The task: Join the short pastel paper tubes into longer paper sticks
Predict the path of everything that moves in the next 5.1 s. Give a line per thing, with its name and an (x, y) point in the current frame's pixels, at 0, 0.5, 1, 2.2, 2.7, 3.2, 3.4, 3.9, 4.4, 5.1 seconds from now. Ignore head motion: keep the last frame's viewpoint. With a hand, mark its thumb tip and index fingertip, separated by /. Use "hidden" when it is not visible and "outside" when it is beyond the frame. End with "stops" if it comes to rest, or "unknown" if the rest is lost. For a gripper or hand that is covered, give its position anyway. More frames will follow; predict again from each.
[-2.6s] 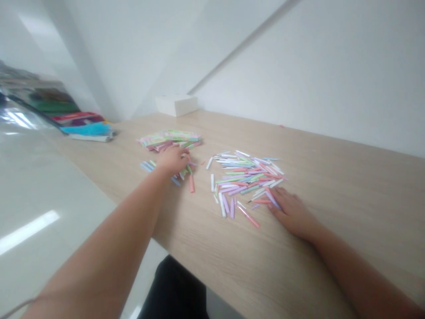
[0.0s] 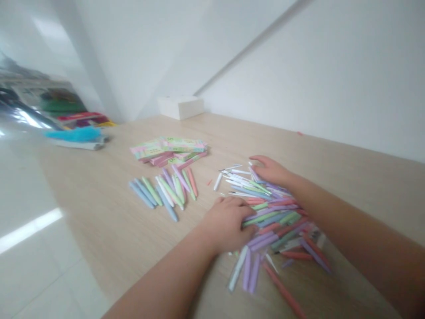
pink tube: (284, 291) (284, 291) (284, 291) (284, 291) (284, 291) (284, 291) (284, 291) (284, 291) (298, 296) (302, 288)
right hand: (252, 166)/(248, 159) (213, 141)/(215, 136) (209, 141)/(208, 139) (251, 180)/(245, 176) (302, 248)/(293, 222) (294, 246)/(287, 220) (293, 245)/(286, 220) (295, 281)/(289, 265) (304, 296)/(305, 300) (328, 262)/(319, 266)

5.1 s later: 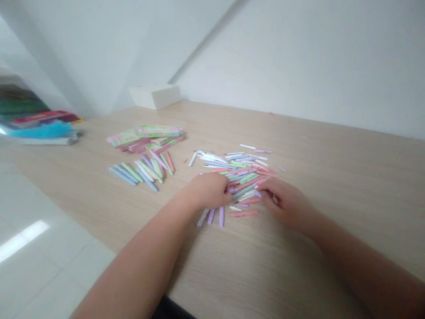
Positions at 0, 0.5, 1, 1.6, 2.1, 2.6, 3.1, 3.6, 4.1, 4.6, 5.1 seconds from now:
slim purple tube: (263, 193) (264, 197) (264, 197) (262, 195) (265, 200) (259, 201) (259, 201) (259, 202) (259, 202) (259, 202) (259, 207)
left hand: (231, 196)/(224, 196) (230, 195)/(225, 195) (231, 190)/(226, 192) (233, 189)/(232, 192) (243, 194)/(245, 199) (250, 202)/(250, 204) (251, 203)/(248, 205) (252, 203)/(249, 207) (251, 203)/(247, 208) (254, 203)/(249, 209) (254, 206)/(256, 200)

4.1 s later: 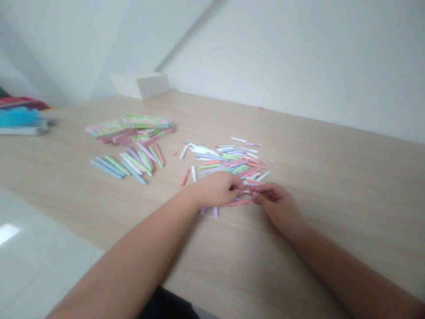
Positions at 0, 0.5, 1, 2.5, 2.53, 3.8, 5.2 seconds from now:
slim purple tube: (250, 191) (250, 192) (250, 196) (255, 188) (255, 188) (257, 190) (259, 192)
lavender tube: (216, 212) (216, 212) (216, 212) (219, 205) (219, 205) (229, 185) (245, 192)
left hand: (242, 192)/(238, 198) (245, 192)/(240, 198) (245, 196)/(247, 191) (215, 206)/(223, 201) (215, 206)/(223, 203) (218, 188)/(218, 187) (236, 195)/(241, 193)
right hand: (252, 195)/(255, 191) (251, 196)/(254, 191) (249, 198)/(248, 194) (260, 187)/(254, 184) (260, 187)/(254, 184) (255, 190)/(257, 188) (253, 194)/(252, 185)

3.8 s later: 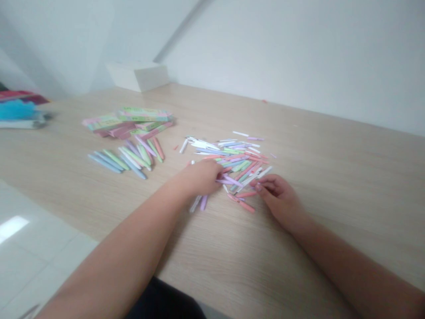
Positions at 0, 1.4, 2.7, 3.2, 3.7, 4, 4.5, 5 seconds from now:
slim purple tube: (259, 185) (261, 188) (254, 192) (255, 194) hidden hidden hidden hidden
lavender tube: (230, 180) (247, 187) (244, 189) (244, 190) (245, 181) (246, 180) (244, 173) (226, 164)
left hand: (219, 183)/(219, 182) (237, 190)/(243, 188) (245, 189)/(246, 186) (240, 190)/(248, 188) (243, 182)/(248, 177) (243, 180)/(249, 174) (241, 175)/(244, 172) (230, 169)/(232, 166)
right hand: (256, 185)/(259, 183) (255, 189)/(254, 180) (254, 199)/(248, 195) (254, 200)/(249, 192) (257, 186)/(251, 183) (256, 189)/(250, 187) (255, 187)/(254, 189) (258, 185)/(255, 185)

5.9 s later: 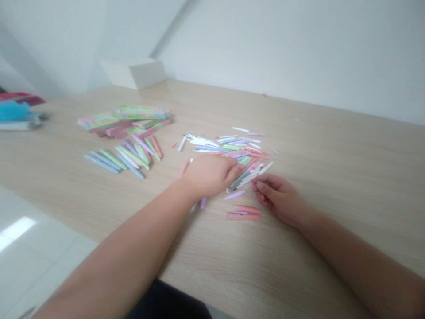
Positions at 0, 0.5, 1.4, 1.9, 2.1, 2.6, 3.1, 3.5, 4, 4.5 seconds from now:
left hand: (241, 169)/(230, 175) (252, 184)/(249, 182) (251, 180)/(248, 183) (248, 179)/(248, 183) (248, 179)/(247, 184) (247, 180)/(247, 185) (251, 186)/(251, 189) (248, 180)/(247, 185) stops
right hand: (256, 183)/(253, 184) (252, 188)/(249, 189) (259, 186)/(262, 163) (257, 188)/(260, 165) (257, 188)/(260, 165) (256, 192)/(257, 167) (253, 195)/(256, 169) (261, 190)/(258, 176) (258, 188)/(253, 182) (255, 190)/(252, 183)

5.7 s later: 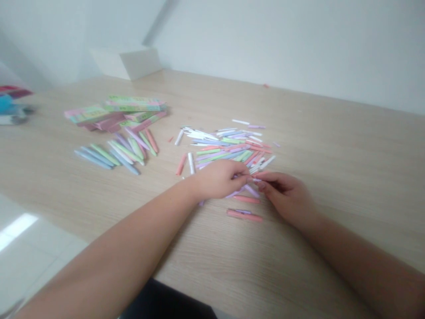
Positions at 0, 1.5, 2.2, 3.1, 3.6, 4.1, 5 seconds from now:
slim purple tube: (257, 180) (261, 177) (260, 180) (262, 177) (260, 179) (263, 179) (265, 180)
left hand: (252, 179)/(247, 183) (236, 167)/(235, 168) (234, 168)/(234, 169) (244, 169)/(238, 168) (252, 178)/(250, 179) (245, 167)/(249, 165) (242, 169)/(248, 168)
right hand: (258, 183)/(254, 179) (265, 178)/(262, 174) (259, 186)/(252, 178) (262, 180)/(256, 171) (257, 182)/(248, 171) (258, 179)/(252, 172) (260, 180)/(254, 175)

